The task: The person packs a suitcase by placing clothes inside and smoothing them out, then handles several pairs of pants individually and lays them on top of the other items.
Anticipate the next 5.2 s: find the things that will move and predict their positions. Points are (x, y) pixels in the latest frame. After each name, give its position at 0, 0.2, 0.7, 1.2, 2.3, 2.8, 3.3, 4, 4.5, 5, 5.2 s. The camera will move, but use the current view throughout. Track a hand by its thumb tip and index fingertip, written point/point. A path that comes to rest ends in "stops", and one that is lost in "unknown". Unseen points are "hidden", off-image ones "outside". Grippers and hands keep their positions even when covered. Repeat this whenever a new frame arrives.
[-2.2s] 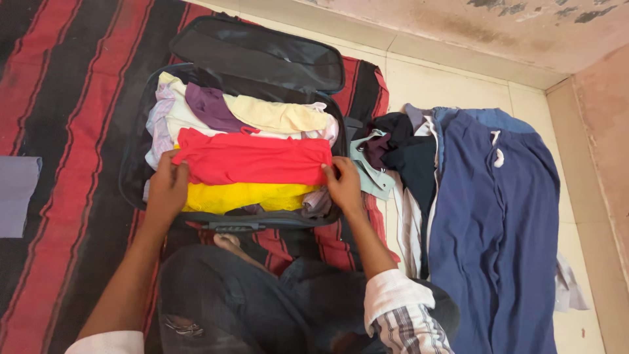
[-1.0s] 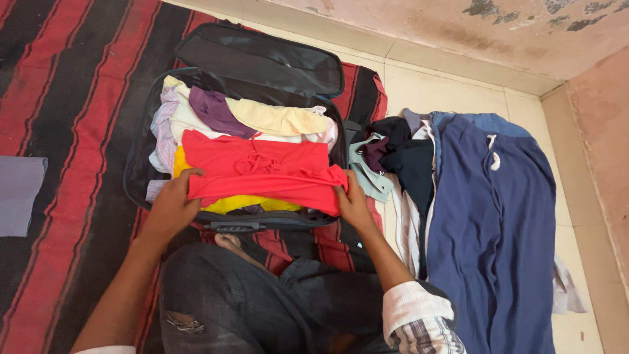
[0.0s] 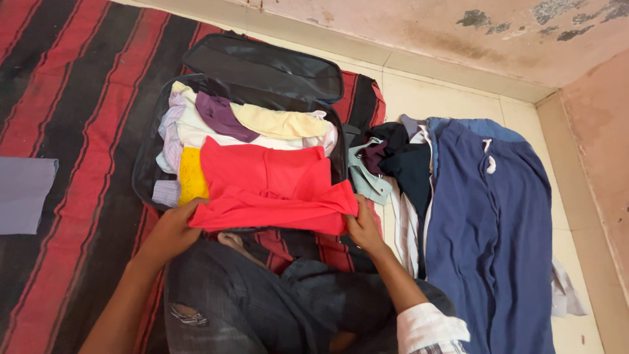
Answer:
red sleeveless top: (270, 194) (273, 199) (282, 217) (275, 206) (283, 123) (283, 121) (277, 137) (268, 132) (271, 147) stops
left hand: (200, 224)/(210, 200) (201, 228)/(211, 202) (198, 236)/(211, 206) (183, 209)/(189, 186) (219, 80)/(216, 60) (226, 68)/(221, 50) (223, 93)/(214, 70) (215, 160)/(209, 130) (194, 165)/(192, 149) (193, 192)/(187, 173) (192, 192)/(187, 174)
right hand: (347, 210)/(348, 197) (353, 209)/(353, 199) (368, 217)/(367, 197) (382, 194)/(385, 165) (348, 84)/(353, 71) (341, 83)/(346, 67) (332, 85)/(333, 81) (317, 167)/(329, 143) (349, 177)/(351, 169) (333, 194)/(335, 191) (341, 194)/(340, 194)

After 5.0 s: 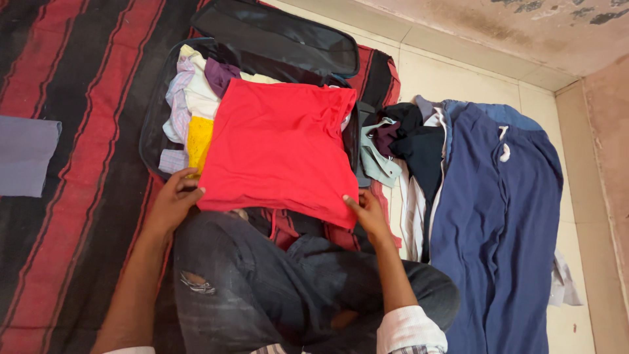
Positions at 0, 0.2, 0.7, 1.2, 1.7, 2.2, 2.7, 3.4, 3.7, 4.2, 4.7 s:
red sleeveless top: (279, 149) (279, 149) (275, 149) (277, 151) (281, 155) (288, 161) (298, 164) (315, 167) (362, 175) (485, 193) (599, 190)
left hand: (203, 191)/(196, 171) (202, 192)/(197, 173) (209, 191)/(201, 173) (213, 180)/(217, 182) (211, 182)/(213, 180) (242, 187)/(239, 177) (262, 189)/(260, 184) (288, 176)/(287, 159) (328, 169)/(325, 152) (453, 160)/(449, 144) (580, 139)/(573, 126)
right hand: (345, 196)/(347, 193) (353, 196)/(352, 196) (348, 194)/(347, 198) (340, 184)/(345, 181) (357, 188)/(358, 184) (349, 199)/(345, 196) (354, 200)/(351, 201) (388, 174)/(379, 166) (436, 171)/(428, 160) (575, 190)/(558, 177) outside

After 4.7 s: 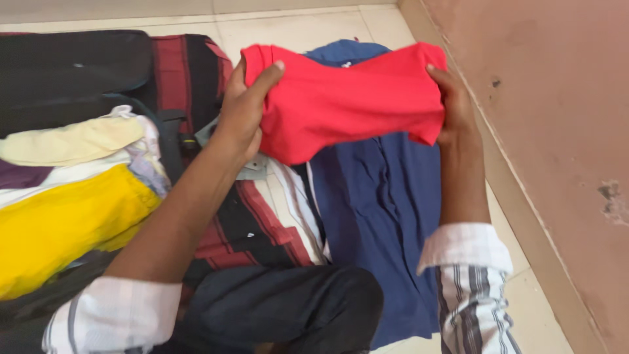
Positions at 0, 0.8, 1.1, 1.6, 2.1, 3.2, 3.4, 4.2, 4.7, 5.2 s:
red sleeveless top: (344, 101) (391, 48) (382, 108) (371, 146) (366, 158) (367, 160) (367, 160) (362, 152) stops
left hand: (279, 66)/(278, 52) (342, 51)/(329, 36) (353, 137)/(342, 121) (344, 200)/(341, 191) (344, 225)/(340, 217) (322, 154)/(316, 146) (316, 151)/(315, 150) (321, 125)/(307, 108) (316, 107)/(316, 108) (319, 119)/(301, 101)
right hand: (432, 67)/(416, 63) (472, 7)/(455, 3) (458, 83)/(446, 83) (434, 159)/(430, 159) (433, 193)/(434, 193) (414, 148)/(423, 139) (415, 151)/(422, 150) (394, 106)/(407, 92) (407, 91)/(410, 88) (397, 106)/(415, 86)

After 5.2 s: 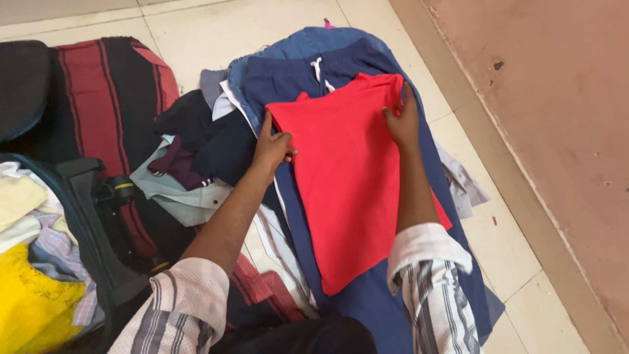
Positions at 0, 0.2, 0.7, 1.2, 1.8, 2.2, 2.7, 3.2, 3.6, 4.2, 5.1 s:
red sleeveless top: (344, 175) (345, 177) (354, 190) (357, 198) (365, 201) (361, 195) (359, 195) (361, 194) (364, 181) stops
yellow knit garment: (33, 303) (33, 303) (33, 303) (33, 303) (33, 303) (33, 303) (33, 303) (33, 303) (33, 303) (33, 303) outside
left hand: (289, 136)/(266, 112) (288, 143)/(263, 114) (309, 241)/(287, 210) (320, 286)/(309, 263) (331, 308)/(335, 291) (340, 323)/(335, 298) (334, 319)/(332, 304) (330, 314)/(332, 306) (332, 313)/(334, 305) outside/(302, 352) (11, 315)/(5, 315)
right hand: (385, 109)/(406, 83) (378, 141)/(399, 115) (428, 220)/(450, 208) (452, 239)/(451, 236) (452, 252)/(464, 244) (441, 261)/(464, 251) (439, 263)/(463, 255) (430, 271)/(455, 261) (412, 277)/(433, 265) (412, 284)/(433, 271) (37, 311)/(28, 288)

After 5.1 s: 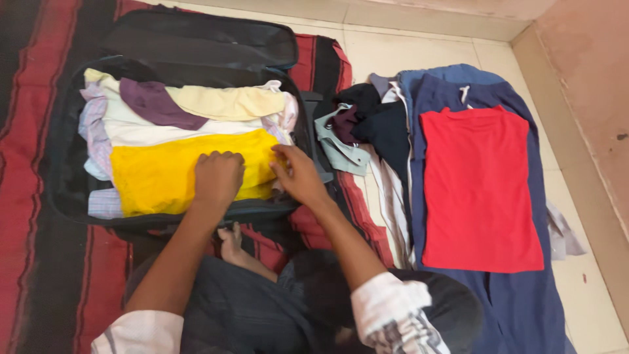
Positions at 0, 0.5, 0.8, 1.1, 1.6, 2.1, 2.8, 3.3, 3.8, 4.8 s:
white garment: (172, 132) (172, 132) (172, 132) (172, 132) (196, 136) (204, 135) (212, 140) (211, 142) (216, 146) (228, 148)
yellow knit garment: (192, 177) (192, 165) (188, 162) (182, 164) (166, 171) (149, 170) (122, 184) stops
left hand: (242, 168)/(237, 168) (205, 143)/(205, 143) (201, 139)/(201, 139) (204, 154)/(205, 154) (207, 172)/(209, 169) (189, 152)/(190, 153) (197, 156)/(195, 154) (187, 156)/(180, 158) (202, 181)/(196, 179) (163, 142)/(122, 118)
right hand: (272, 164)/(275, 148) (261, 163)/(264, 159) (259, 165)/(263, 163) (255, 150)/(259, 143) (226, 153)/(228, 149) (233, 162)/(236, 158) (241, 177)/(242, 174) (226, 151)/(223, 142) (238, 139)/(243, 133) (268, 183)/(268, 179)

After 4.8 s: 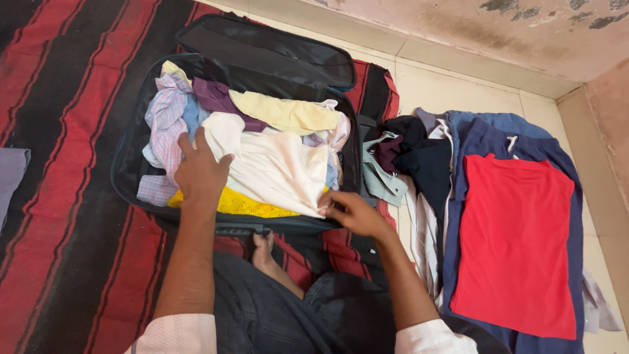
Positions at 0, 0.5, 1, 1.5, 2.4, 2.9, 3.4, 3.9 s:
white garment: (271, 167) (274, 172) (279, 179) (280, 179) (280, 182) (271, 167) (268, 174) (269, 155)
left hand: (230, 159)/(201, 132) (229, 151)/(215, 143) (239, 155)/(242, 151) (247, 158)/(233, 153) (244, 163)/(242, 155) (209, 147)/(200, 132) (208, 144)/(212, 138) (195, 132)/(180, 111)
right hand: (322, 213)/(321, 209) (317, 178)/(327, 166) (320, 187)/(319, 184) (316, 188)/(337, 175) (314, 187)/(321, 173) (332, 172)/(338, 167) (327, 197)/(333, 186) (355, 141)/(362, 138)

